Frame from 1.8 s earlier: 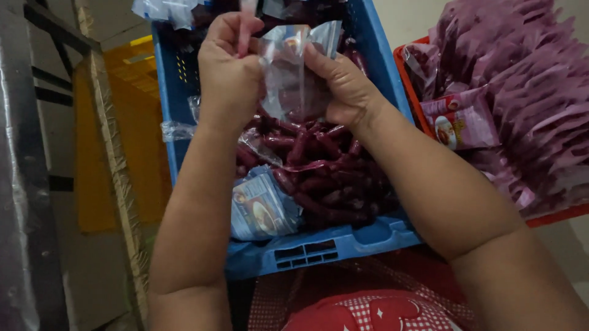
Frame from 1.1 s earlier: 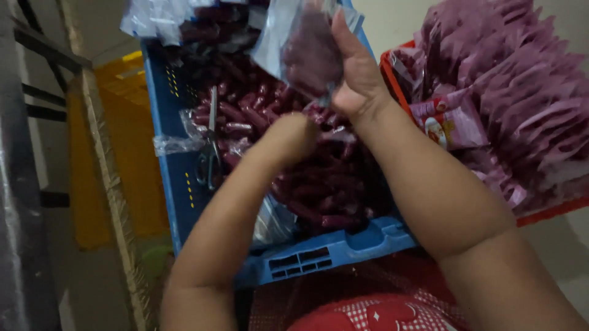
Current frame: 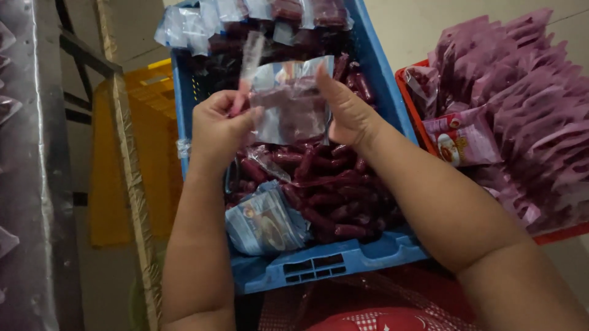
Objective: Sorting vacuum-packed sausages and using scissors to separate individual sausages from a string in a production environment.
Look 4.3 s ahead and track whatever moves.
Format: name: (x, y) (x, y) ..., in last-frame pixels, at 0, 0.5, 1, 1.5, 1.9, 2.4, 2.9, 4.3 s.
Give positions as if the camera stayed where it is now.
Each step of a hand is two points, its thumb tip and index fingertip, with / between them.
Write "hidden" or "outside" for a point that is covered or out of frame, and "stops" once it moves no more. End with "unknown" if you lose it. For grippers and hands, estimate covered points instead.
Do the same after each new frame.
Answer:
clear and blue sausage pouch: (290, 101) (290, 118) (306, 95) (327, 77) (319, 80) (299, 93) (285, 84) hidden
strip of clear pinkish sausage casing: (247, 78) (273, 91) (202, 99) (191, 159) hidden hidden hidden hidden
left hand: (260, 113)/(234, 121) (278, 116)/(267, 118) (211, 109)/(193, 86) (180, 158)/(189, 151) (162, 149)/(168, 151) (251, 86)/(220, 63) (259, 57)/(263, 58) (225, 122)/(226, 118)
right hand: (327, 70)/(293, 75) (290, 96)/(281, 106) (311, 78)/(305, 86) (341, 57)/(334, 58) (336, 55)/(329, 56) (318, 63)/(305, 62) (338, 59)/(337, 63) (273, 210)/(268, 183)

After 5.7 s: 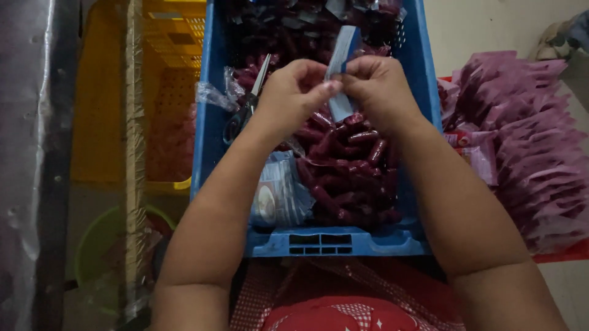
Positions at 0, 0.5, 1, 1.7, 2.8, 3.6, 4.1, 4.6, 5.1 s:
clear and blue sausage pouch: (341, 74) (420, 46) (438, 38) (363, 70) (340, 72) (391, 53) (394, 46) (382, 37) (343, 70)
single dark red sausage: hidden hidden hidden (354, 71) (334, 80) (387, 61) (391, 57) (377, 72) (344, 101)
left hand: (338, 86)/(333, 78) (360, 59)/(350, 53) (352, 59)/(358, 53) (350, 83)/(348, 66) (335, 91)/(329, 80) (331, 104)/(324, 82) (386, 131)/(393, 109) (284, 56)/(280, 25) (308, 66)/(304, 56)
right hand: (328, 80)/(333, 84) (435, 30)/(440, 16) (464, 25)/(466, 6) (365, 49)/(364, 35) (353, 69)/(352, 72) (420, 44)/(393, 23) (421, 37)/(397, 25) (423, 21)/(380, 15) (367, 51)/(337, 57)

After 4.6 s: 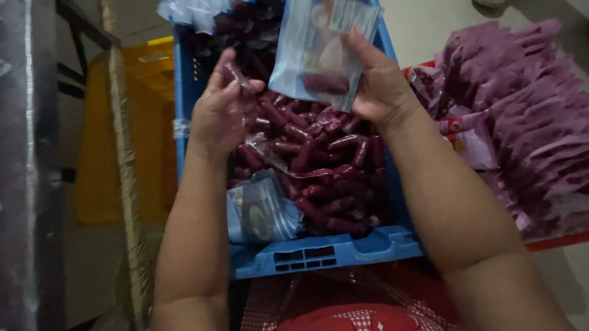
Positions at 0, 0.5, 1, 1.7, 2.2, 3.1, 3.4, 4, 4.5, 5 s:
clear and blue sausage pouch: (322, 51) (295, 87) (302, 85) (325, 61) (323, 54) (334, 63) (345, 60) (364, 52) (359, 49) (365, 47)
single dark red sausage: (326, 84) (303, 116) (315, 104) (332, 85) (328, 90) (336, 85) (347, 73) (360, 61) (358, 65) (362, 63)
left hand: (237, 85)/(232, 56) (260, 91)/(253, 82) (276, 99)/(265, 108) (351, 140)/(352, 140) (243, 75)/(233, 64) (271, 101)/(262, 79) (353, 140)/(354, 138) (351, 124)/(355, 119) (367, 91)/(356, 90) (356, 126)/(359, 126)
right hand: (352, 29)/(319, 29) (311, 66)/(289, 76) (305, 86)/(303, 80) (376, 25)/(332, 35) (374, 22)/(318, 27) (383, 23)/(340, 30) (379, 19)/(346, 22) (404, 10)/(373, 11) (414, 12)/(368, 13) (418, 8)/(379, 7)

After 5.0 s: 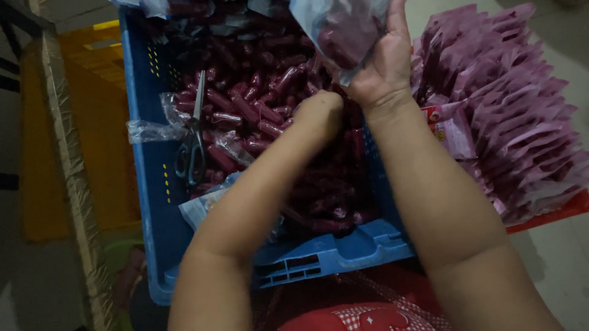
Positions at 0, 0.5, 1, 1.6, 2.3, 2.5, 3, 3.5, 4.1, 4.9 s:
clear and blue sausage pouch: (341, 32) (340, 29) (282, 62) (255, 96) (254, 100) (251, 103) (246, 110) (345, 22) (333, 19) (271, 87)
strip of clear pinkish sausage casing: hidden hidden (173, 100) (204, 95) (215, 98) (216, 99) (198, 100) (240, 58) (235, 65) (227, 77)
single dark red sausage: (338, 50) (335, 49) (293, 102) (269, 135) hidden hidden hidden hidden hidden hidden
left hand: (333, 117)/(336, 116) (319, 114)/(314, 102) (182, 76)/(164, 62) (236, 86)/(217, 86) (244, 96)/(232, 90) (239, 92)/(227, 91) (208, 104)/(206, 100) (268, 59)/(267, 63) (313, 35)/(314, 22) (255, 70)/(242, 63)
right hand: outside outside (333, 16)/(280, 31) (255, 76)/(249, 82) (255, 81)/(249, 88) (253, 82)/(246, 91) (254, 73)/(237, 91) outside outside (276, 57)/(257, 69)

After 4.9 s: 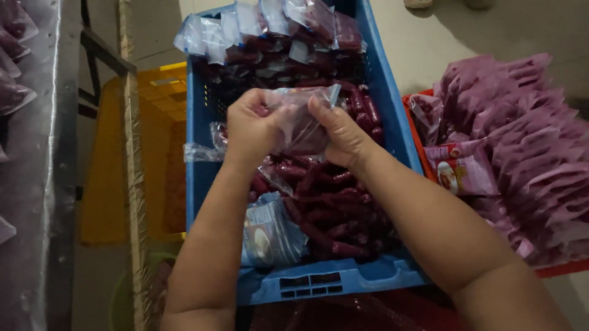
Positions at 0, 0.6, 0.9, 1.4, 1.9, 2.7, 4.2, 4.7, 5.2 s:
clear and blue sausage pouch: (304, 120) (309, 108) (326, 83) (323, 92) (321, 94) (298, 116) (326, 18) hidden hidden
strip of clear pinkish sausage casing: (269, 110) (258, 117) (163, 142) (191, 170) hidden hidden hidden hidden hidden
left hand: (292, 106)/(281, 100) (265, 103)/(249, 105) (168, 137)/(166, 126) (195, 154)/(199, 152) (171, 191)/(181, 171) (228, 145)/(210, 115) outside (233, 95)/(232, 93) (253, 223)/(252, 208)
right hand: (309, 96)/(293, 105) (315, 87)/(301, 93) (352, 69)/(332, 69) (331, 89)/(328, 81) (329, 89)/(325, 80) (319, 90)/(299, 98) (326, 104)/(323, 108) (311, 110)/(310, 107) (287, 142)/(284, 138)

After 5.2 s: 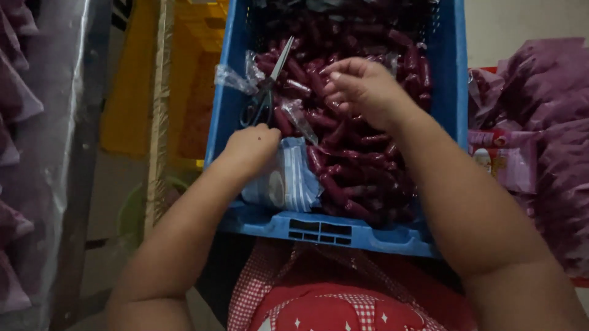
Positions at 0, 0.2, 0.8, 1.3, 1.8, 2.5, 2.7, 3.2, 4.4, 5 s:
black-handled scissors: (267, 88) (267, 88) (267, 88) (270, 82) (273, 79) (319, 97) (322, 92) (322, 94) (324, 87) (305, 104)
string of dark red sausages: hidden hidden hidden (332, 104) (344, 65) (370, 58) (366, 59) (365, 65) (365, 73) (387, 67)
left hand: (272, 160)/(273, 146) (265, 148)/(273, 147) (257, 137)/(260, 139) (262, 110)/(255, 97) (263, 99)/(272, 83) (324, 116)/(317, 115) (323, 113)/(320, 109) (324, 113)/(330, 107) (311, 112)/(316, 93) (303, 127)/(314, 106)
right hand: (330, 78)/(327, 74) (348, 62)/(343, 59) (367, 57)/(362, 52) (320, 117)/(334, 107) (345, 61)/(347, 74) (381, 57)/(388, 65) (374, 63)/(377, 74) (378, 73)/(382, 78) (366, 85)/(373, 73) (381, 69)/(381, 64)

